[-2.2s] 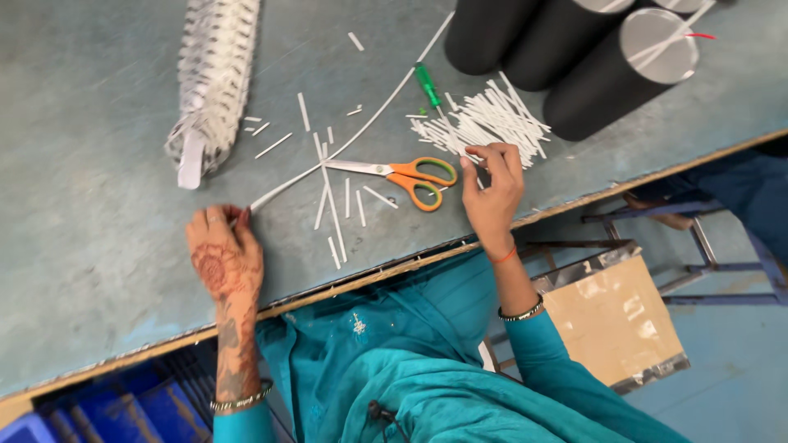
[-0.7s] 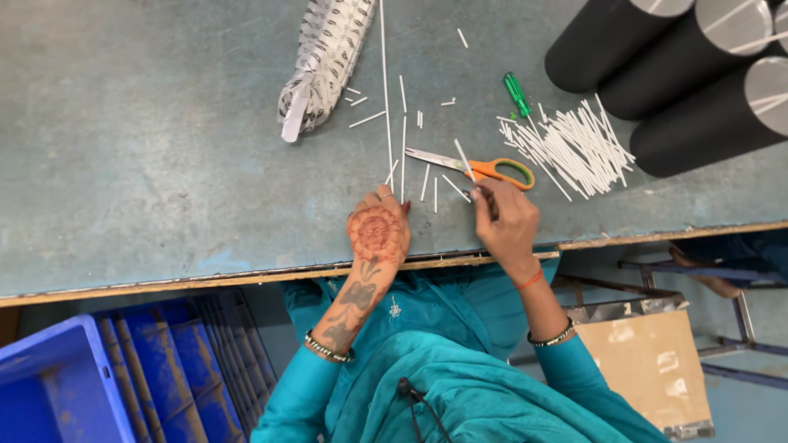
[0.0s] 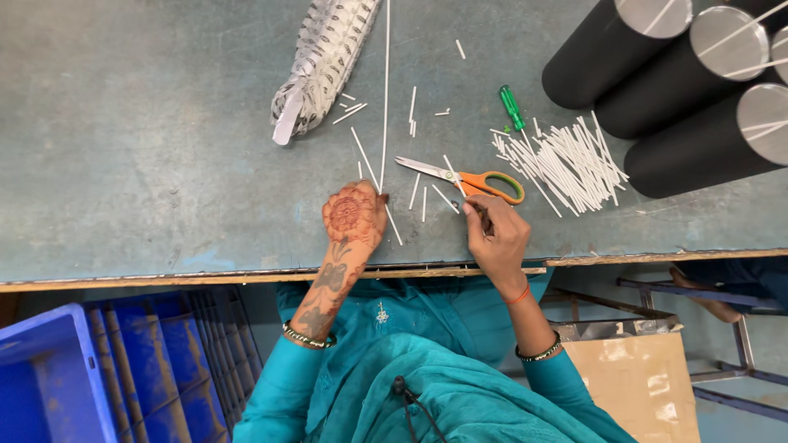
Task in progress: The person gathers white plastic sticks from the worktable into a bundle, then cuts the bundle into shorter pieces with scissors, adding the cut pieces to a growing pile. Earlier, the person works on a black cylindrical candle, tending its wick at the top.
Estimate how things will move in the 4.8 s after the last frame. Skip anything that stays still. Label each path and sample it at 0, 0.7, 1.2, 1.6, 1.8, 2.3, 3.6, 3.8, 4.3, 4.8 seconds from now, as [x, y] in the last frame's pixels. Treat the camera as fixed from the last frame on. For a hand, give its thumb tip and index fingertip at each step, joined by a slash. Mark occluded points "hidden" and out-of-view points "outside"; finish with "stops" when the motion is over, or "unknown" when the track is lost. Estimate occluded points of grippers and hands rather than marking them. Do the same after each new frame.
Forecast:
long white plastic stick: [387, 86] [389, 83] [393, 123] [384, 115] [360, 110] [364, 132] [360, 138] [361, 137] [376, 153] [367, 177]
bundle of short white plastic sticks: [456, 177] [456, 176] [401, 202] [394, 216] [405, 215] [382, 237] [380, 219] [383, 218] [384, 252] [368, 286]
medium-length white plastic stick: [377, 186] [377, 186] [377, 186] [367, 198] [375, 180] [380, 196] [380, 188] [381, 188] [383, 224] [377, 250]
left hand: [385, 196]/[371, 197] [382, 186]/[375, 176] [383, 213]/[371, 212] [364, 202]/[364, 211] [350, 204]/[362, 212] [374, 216]/[389, 207] [374, 208]/[390, 200] [379, 212]/[395, 203] [381, 252]/[399, 247] [367, 287]/[387, 285]
right hand: [466, 204]/[471, 200] [469, 203]/[472, 198] [402, 234]/[402, 228] [389, 241]/[394, 240] [400, 233]/[406, 230] [386, 243]/[391, 239] [381, 266]/[399, 232] [382, 265]/[400, 234] [406, 233]/[396, 226] [369, 255]/[362, 260]

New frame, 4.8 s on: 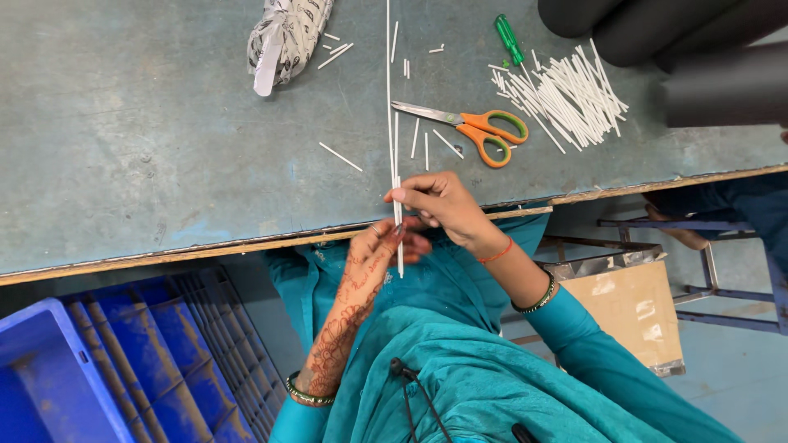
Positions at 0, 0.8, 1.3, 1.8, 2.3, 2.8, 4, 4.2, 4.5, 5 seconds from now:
orange-handled scissors: [463, 121] [463, 121] [463, 121] [463, 121] [463, 121] [477, 112] [464, 196] [463, 196] [464, 198] [478, 165]
long white plastic stick: [389, 111] [379, 109] [360, 91] [364, 91] [356, 91] [369, 105] [429, 104] [437, 103] [432, 101] [403, 39]
bundle of short white plastic sticks: [399, 226] [399, 219] [390, 200] [391, 203] [379, 209] [380, 211] [398, 232] [396, 235] [393, 233] [383, 223]
medium-length white plastic stick: [396, 194] [391, 185] [378, 168] [378, 170] [368, 178] [376, 184] [409, 201] [409, 203] [406, 201] hidden
left hand: [398, 228]/[415, 225] [394, 204]/[401, 198] [384, 184]/[391, 177] [378, 168]/[387, 166] [369, 171]/[377, 171] [376, 170]/[383, 171] [411, 192]/[419, 193] [412, 194]/[421, 196] [411, 191]/[419, 194] [397, 185]/[405, 186]
right hand: [399, 193]/[390, 201] [392, 183]/[390, 192] [396, 232]/[389, 242] [395, 236]/[393, 251] [501, 146]/[508, 124] [504, 142]/[507, 132] [488, 235]/[487, 221] [487, 233]/[493, 220] [485, 235]/[495, 222] [485, 205]/[496, 199]

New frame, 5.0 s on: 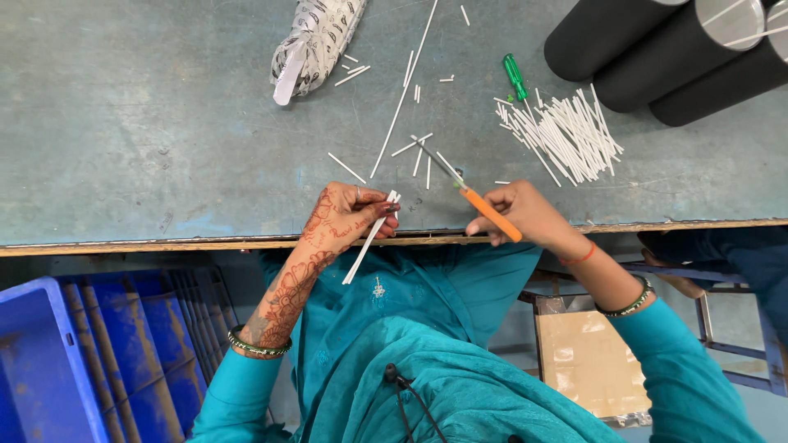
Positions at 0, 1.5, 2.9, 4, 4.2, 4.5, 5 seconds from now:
orange-handled scissors: [467, 192] [454, 140] stops
long white plastic stick: [405, 86] [405, 86] [459, 65] [389, 119] [388, 128] [381, 138] [383, 146]
bundle of short white plastic sticks: [371, 237] [427, 178] [597, 147] [393, 205] [388, 217] [380, 212] [377, 238]
left hand: [387, 203]/[396, 205] [417, 168]/[419, 157] [390, 135]/[383, 132] [380, 208]/[387, 201] [379, 213]/[387, 206] [375, 210]/[383, 205] [375, 235]/[380, 227]
right hand: [469, 230]/[481, 226] [431, 195]/[423, 201] [588, 138]/[592, 129] [392, 221]/[392, 188] [388, 239]/[404, 184] [381, 260]/[399, 188] [394, 239]/[394, 203]

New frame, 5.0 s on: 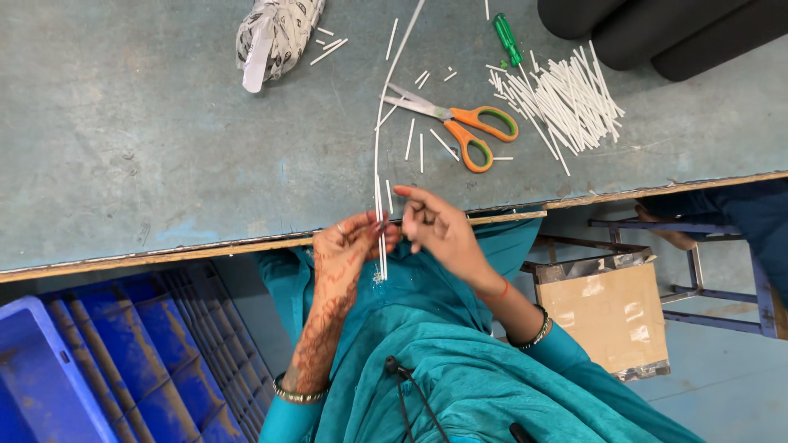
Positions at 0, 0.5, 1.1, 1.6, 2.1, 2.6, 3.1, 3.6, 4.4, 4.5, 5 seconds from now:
orange-handled scissors: [452, 116] [452, 116] [437, 122] [445, 122] [446, 126] [510, 95] [449, 195] [439, 219] [441, 219] [443, 219] [448, 219]
long white plastic stick: [378, 129] [342, 137] [322, 126] [357, 127] [363, 130] [349, 128] [361, 129] [424, 157] [385, 159] [387, 157] [412, 150]
bundle of short white plastic sticks: [380, 229] [373, 257] [360, 238] [388, 235] [389, 237] [372, 223] [366, 238] [371, 267] [366, 259] [367, 256] [377, 254]
left hand: [378, 227]/[382, 217] [365, 254]/[370, 243] [354, 239]/[358, 225] [384, 233]/[388, 223] [385, 234]/[389, 223] [368, 222]/[373, 211] [361, 234]/[368, 222] [369, 259]/[377, 251] [362, 249]/[368, 240] [364, 247]/[370, 237] [377, 245]/[384, 234]
right hand: [401, 232]/[396, 192] [362, 119]/[348, 87] [447, 127]/[433, 112] [452, 174]/[452, 163] [492, 137]/[481, 116] [510, 139]/[512, 125] [473, 226]/[464, 219] [472, 250]/[472, 237] [472, 250]/[471, 241] [474, 250]/[474, 240] [473, 256]/[485, 239]

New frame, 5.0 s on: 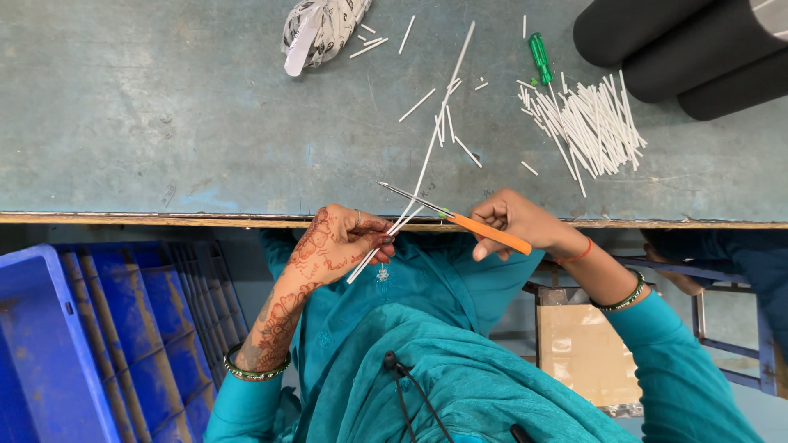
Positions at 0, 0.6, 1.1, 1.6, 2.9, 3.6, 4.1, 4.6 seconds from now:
orange-handled scissors: [457, 219] [491, 177] [511, 156] [525, 152] [431, 174] [461, 165] [462, 210] [451, 209]
long white plastic stick: [431, 148] [426, 104] [447, 79] [461, 80] [410, 100] [418, 94] [397, 107] [433, 149]
bundle of short white plastic sticks: [383, 245] [359, 184] [408, 120] [418, 124] [410, 156] [399, 174] [361, 195] [371, 213]
left hand: [384, 235]/[392, 227] [356, 184]/[362, 176] [407, 135]/[399, 129] [411, 131]/[406, 131] [414, 149]/[421, 137] [403, 165]/[412, 156] [360, 191]/[380, 185] [371, 209]/[390, 210]
right hand: [476, 259]/[490, 245] [483, 213]/[487, 205] [494, 189]/[528, 190] [504, 186]/[527, 186] [413, 215]/[426, 190] [441, 210]/[448, 193] [469, 259]/[466, 239] [462, 257]/[469, 242]

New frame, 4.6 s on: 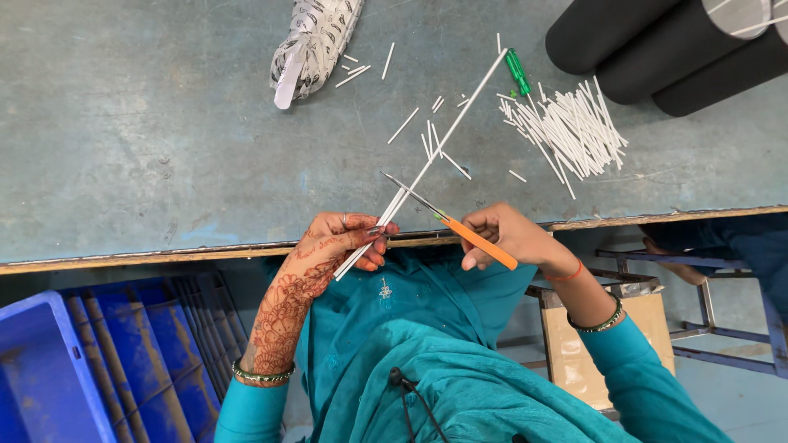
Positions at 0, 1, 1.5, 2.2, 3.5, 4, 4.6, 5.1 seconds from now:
orange-handled scissors: [449, 223] [492, 184] [522, 181] [516, 173] [425, 185] [426, 192] [468, 154] [460, 166]
long white plastic stick: [426, 167] [394, 67] [413, 53] [405, 56] [410, 146] [409, 142] [433, 200] [426, 208]
bundle of short white plastic sticks: [372, 234] [354, 141] [397, 71] [376, 62] [401, 169] [402, 169] [416, 215] [412, 223]
left hand: [372, 230]/[391, 229] [354, 140]/[364, 139] [410, 66]/[399, 65] [393, 64]/[386, 60] [407, 161]/[414, 148] [408, 166]/[417, 153] [420, 212]/[434, 207] [419, 220]/[433, 220]
right hand: [465, 269]/[470, 253] [478, 217]/[492, 213] [502, 211]/[518, 208] [496, 204]/[506, 201] [415, 222]/[420, 219] [412, 226]/[431, 211] [446, 193]/[445, 193] [442, 204]/[443, 203]

